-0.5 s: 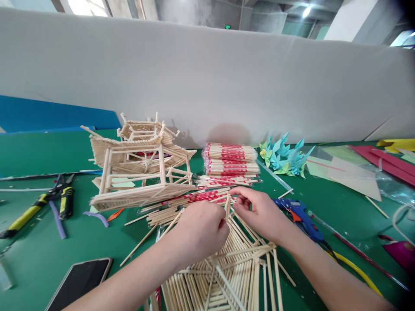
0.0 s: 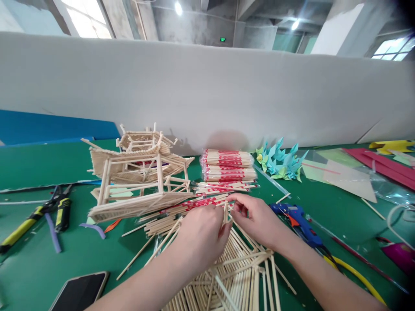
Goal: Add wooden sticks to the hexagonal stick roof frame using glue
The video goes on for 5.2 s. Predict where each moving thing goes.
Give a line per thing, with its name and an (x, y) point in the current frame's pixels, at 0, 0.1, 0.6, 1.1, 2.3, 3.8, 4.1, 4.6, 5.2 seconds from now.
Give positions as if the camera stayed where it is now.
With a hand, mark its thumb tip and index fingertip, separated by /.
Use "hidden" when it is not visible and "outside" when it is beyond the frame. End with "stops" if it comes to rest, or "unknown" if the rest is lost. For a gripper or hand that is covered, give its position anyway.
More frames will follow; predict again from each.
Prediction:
left hand: (224, 221)/(218, 229) (222, 217)/(219, 225) (221, 216)/(221, 224) (221, 217)/(221, 225) (220, 216)/(220, 227) (220, 216)/(221, 229) (219, 216)/(221, 228) (218, 217)/(212, 231) (220, 227)/(215, 242)
right hand: (235, 210)/(225, 204) (235, 210)/(224, 204) (231, 208)/(227, 207) (230, 206)/(226, 208) (231, 207)/(227, 208) (231, 207)/(227, 208) (232, 206)/(227, 208) (240, 202)/(230, 196) (235, 204)/(229, 204)

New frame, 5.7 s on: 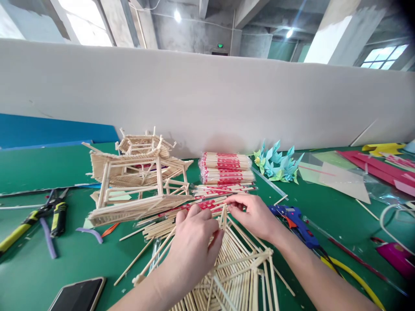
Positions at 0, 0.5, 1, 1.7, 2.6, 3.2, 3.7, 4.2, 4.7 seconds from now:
left hand: (218, 229)/(214, 243) (200, 232)/(195, 236) outside outside (214, 291)/(214, 287) (210, 276)/(217, 270) (207, 265)/(206, 271) (206, 271)/(208, 273) (202, 272)/(209, 270)
right hand: (231, 207)/(222, 205) (240, 206)/(233, 199) (247, 263)/(233, 248) (233, 259)/(224, 239) (234, 261)/(230, 257) (237, 280)/(234, 290) (219, 252)/(229, 268) (217, 251)/(224, 257) (216, 257)/(218, 268)

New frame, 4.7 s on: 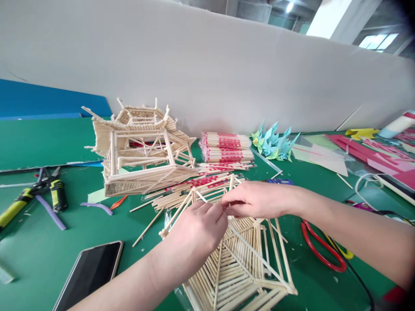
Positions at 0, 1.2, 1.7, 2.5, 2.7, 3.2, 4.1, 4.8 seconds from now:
left hand: (220, 223)/(224, 223) (221, 221)/(227, 221) (221, 222)/(228, 223) (224, 216)/(226, 224) (225, 214)/(228, 223) (223, 218)/(227, 222) (223, 218)/(229, 215) (229, 223)/(232, 221)
right hand: (231, 212)/(232, 220) (230, 211)/(228, 219) (229, 208)/(226, 218) (232, 208)/(239, 215) (231, 209)/(240, 214) (230, 209)/(238, 215) (236, 204)/(226, 198) (265, 188)/(256, 186)

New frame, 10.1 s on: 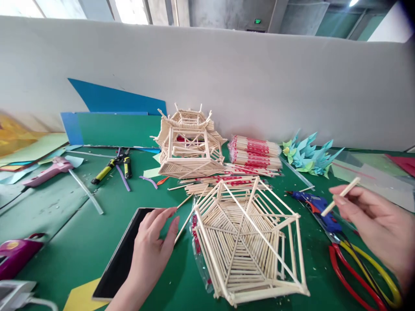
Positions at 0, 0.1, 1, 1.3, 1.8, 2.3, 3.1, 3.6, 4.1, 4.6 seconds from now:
short wooden stick: hidden (317, 189) (211, 210) (208, 209) (209, 208) (211, 202) (188, 188) (256, 187) (309, 185) hidden
left hand: (178, 220)/(178, 213) (174, 221)/(176, 213) (201, 209)/(209, 208) (192, 210)/(204, 203) (204, 209)/(209, 211) (205, 206)/(206, 216) (170, 205)/(174, 204) unknown

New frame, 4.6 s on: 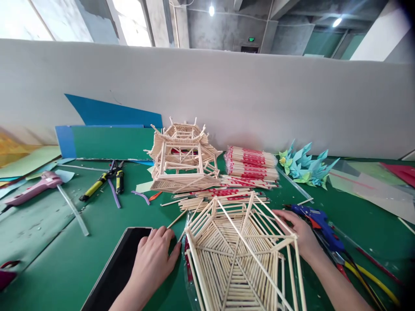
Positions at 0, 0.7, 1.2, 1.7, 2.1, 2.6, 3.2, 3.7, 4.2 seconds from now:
long wooden stick: hidden (209, 215) (234, 267) (241, 232) (239, 231) (240, 232) (240, 233) (242, 232) (234, 228)
left hand: (176, 240)/(174, 241) (162, 270)/(164, 258) (197, 285)/(207, 271) (185, 236)/(189, 226) (187, 239)/(194, 227) (186, 239)/(194, 227) (187, 240)/(194, 229) (193, 234)/(203, 228) (200, 230)/(205, 238)
right hand: (278, 217)/(272, 214) (310, 240)/(302, 220) (255, 271)/(234, 266) (242, 234)/(231, 234) (235, 231)/(225, 232) (236, 232)/(225, 232) (234, 230)/(224, 231) (232, 229)/(224, 229) (242, 226)/(232, 215)

